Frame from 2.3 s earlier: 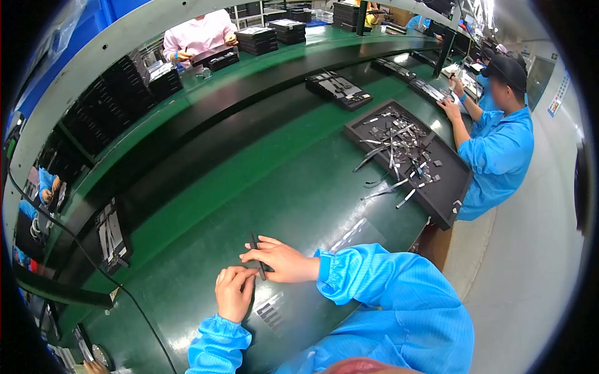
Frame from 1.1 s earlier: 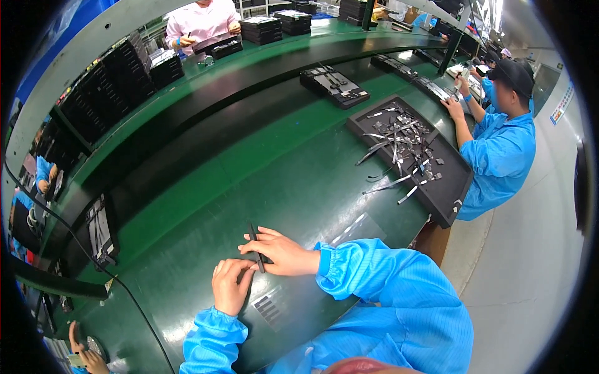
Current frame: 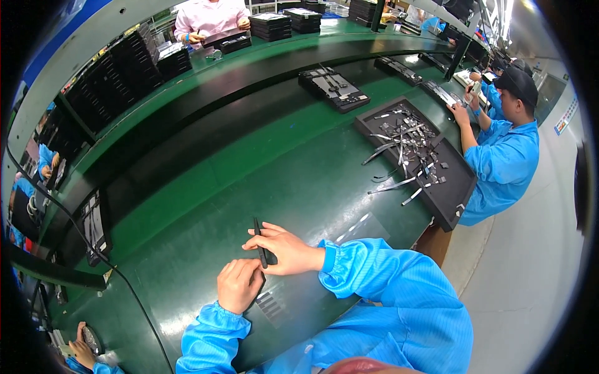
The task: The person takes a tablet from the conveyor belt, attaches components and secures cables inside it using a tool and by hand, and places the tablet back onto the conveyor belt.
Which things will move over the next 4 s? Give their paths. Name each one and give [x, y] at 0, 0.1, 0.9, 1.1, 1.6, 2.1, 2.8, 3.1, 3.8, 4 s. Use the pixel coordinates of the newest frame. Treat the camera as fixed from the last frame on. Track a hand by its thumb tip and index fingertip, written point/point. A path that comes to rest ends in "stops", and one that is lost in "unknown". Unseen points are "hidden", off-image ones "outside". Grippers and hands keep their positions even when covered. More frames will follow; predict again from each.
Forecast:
open tablet with flex cables: [333, 88] [333, 88] [333, 88] [333, 88] [333, 88] [333, 88] [333, 88] [333, 88] [333, 88] [308, 98]
left hand: [257, 272]/[258, 264] [256, 272]/[257, 265] [256, 271]/[257, 265] [256, 271]/[257, 265] [256, 271]/[257, 265] [255, 271]/[257, 265] [257, 269]/[257, 263] [257, 269]/[257, 263] [264, 153]/[261, 147] [284, 111]/[276, 120]

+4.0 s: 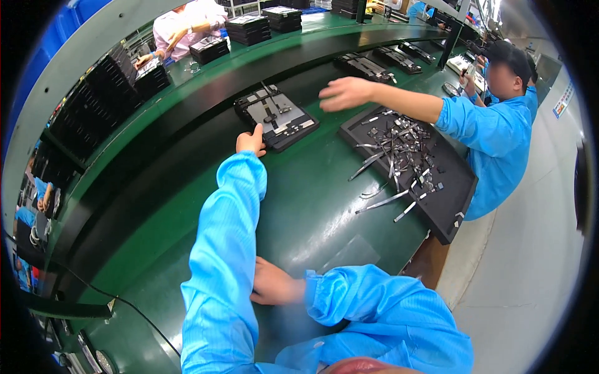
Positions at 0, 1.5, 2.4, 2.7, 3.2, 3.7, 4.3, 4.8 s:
black tweezers: hidden [242, 275] [243, 272] [243, 273] [242, 269] [237, 272] [253, 248] [269, 226]
open tablet with flex cables: [363, 67] [363, 67] [363, 67] [363, 67] [363, 67] [280, 198] [229, 248] [216, 277]
open tablet with flex cables: [276, 117] [439, 105] stops
left hand: [260, 126]/[254, 135] [215, 302]/[196, 283] [227, 297]/[216, 278] [227, 297]/[217, 279] [287, 255]/[301, 244] [292, 220]/[296, 217] [204, 297]/[221, 285] [218, 310]/[215, 305]
right hand: [245, 294]/[227, 279] [240, 290]/[231, 278] [242, 289]/[232, 277] [242, 290]/[232, 277] [239, 287]/[228, 275] [237, 291]/[226, 277] [245, 265]/[241, 250] [255, 231]/[255, 212]

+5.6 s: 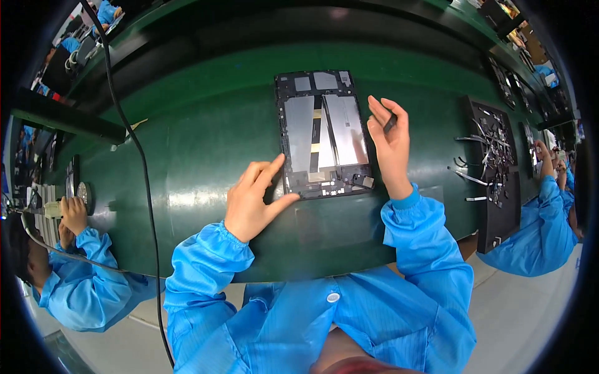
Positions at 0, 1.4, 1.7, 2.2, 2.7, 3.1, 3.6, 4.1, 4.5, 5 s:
black tweezers: [389, 124] [328, 180] [328, 181] [329, 180] [330, 181] [327, 180] [346, 191] [353, 191] [359, 191] [344, 205]
left hand: [295, 200]/[286, 159] [298, 205]/[296, 196] [289, 208]/[297, 198] [282, 209]/[298, 195] [282, 210]/[300, 197] [282, 212]/[304, 196] [286, 207]/[304, 194] [286, 209]/[304, 192] [282, 210]/[299, 197] [282, 210]/[298, 198]
right hand: [366, 124]/[378, 101] [312, 198]/[308, 178] [314, 197]/[308, 178] [313, 195]/[309, 175] [314, 195]/[310, 175] [316, 194]/[309, 175] [336, 198]/[326, 180] [337, 193]/[332, 187] [346, 188]/[338, 184] [327, 205]/[319, 194]

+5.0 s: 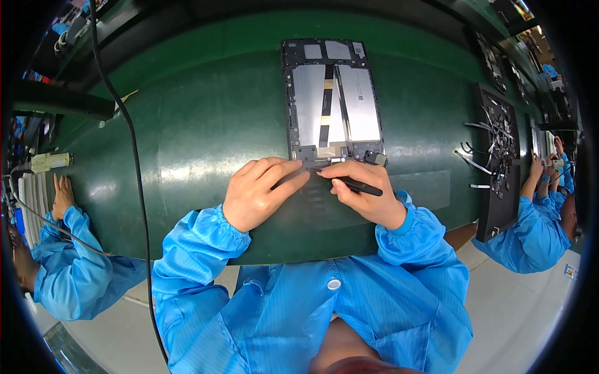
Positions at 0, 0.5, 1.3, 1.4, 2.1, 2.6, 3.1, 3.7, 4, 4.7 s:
black tweezers: [352, 183] [370, 192] [335, 197] [336, 197] [347, 129] [332, 129] [332, 131] [332, 132] [361, 132] [358, 140]
left hand: [284, 186]/[303, 174] [285, 221]/[306, 212] [293, 231]/[315, 223] [294, 232]/[314, 224] [289, 187]/[299, 177] [286, 188]/[299, 177] [287, 188]/[300, 177] [285, 189]/[307, 177] stops
right hand: [334, 182]/[326, 170] [356, 195]/[347, 189] [320, 204]/[327, 199] [321, 204]/[327, 199] [333, 128]/[337, 130] [319, 133]/[321, 136] [319, 132]/[320, 134] [318, 133]/[320, 135] [346, 132]/[349, 133] [344, 141]/[349, 142]

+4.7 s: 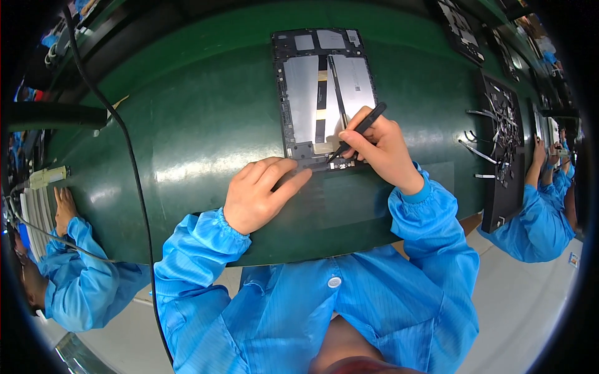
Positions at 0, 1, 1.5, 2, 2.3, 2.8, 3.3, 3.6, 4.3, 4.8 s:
black tweezers: [357, 133] [358, 130] [405, 111] [351, 103] hidden hidden hidden [339, 110] [354, 120] [356, 120]
open tablet with flex cables: [325, 99] [325, 99] [359, 64] outside stops
open tablet with flex cables: [461, 31] [461, 31] [461, 31] [461, 31] [461, 31] [459, 24] [543, 143] stops
left hand: [283, 187]/[308, 172] [292, 181]/[321, 165] [316, 136]/[327, 109] [348, 25]/[353, 5] [414, 32]/[399, 9] [456, 47]/[444, 26] [463, 38]/[462, 13] [328, 85]/[332, 63] [329, 123]/[339, 101] [329, 121]/[339, 102]
right hand: [342, 135]/[347, 136] [343, 131]/[351, 133] [399, 105]/[383, 95] [347, 119]/[337, 99] [334, 129]/[332, 101] [329, 131]/[329, 107] [326, 126]/[325, 96] [332, 120]/[333, 101] [338, 125]/[343, 114] [341, 124]/[345, 114]

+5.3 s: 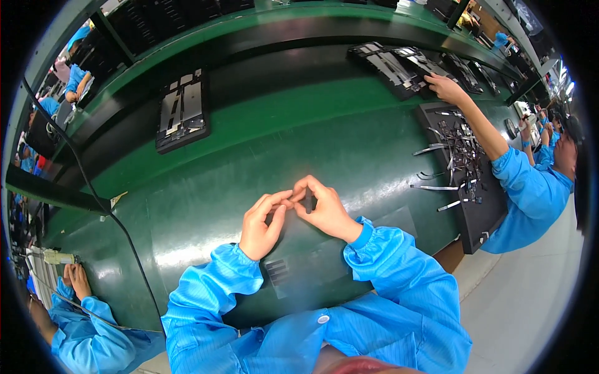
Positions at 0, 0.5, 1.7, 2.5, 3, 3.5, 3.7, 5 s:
black tweezers: [309, 198] [304, 199] [293, 197] [368, 167] [365, 175] [321, 205] [319, 204] [281, 223]
open tablet with flex cables: [386, 69] [386, 69] [323, 69] [264, 166] [265, 193] [263, 187] [263, 192] [262, 185]
left hand: [283, 207]/[289, 192] [276, 161]/[276, 145] [303, 97]/[319, 80] [222, 227]/[243, 202] [245, 264]/[250, 241] [242, 263]/[221, 219] [244, 272]/[221, 220] [257, 247]/[256, 243]
right hand: [295, 205]/[296, 192] [290, 198]/[294, 188] [288, 205]/[288, 196] [366, 155]/[357, 157] [362, 172]/[354, 170] [300, 229]/[305, 192] [306, 245]/[304, 195] [270, 242]/[266, 229]

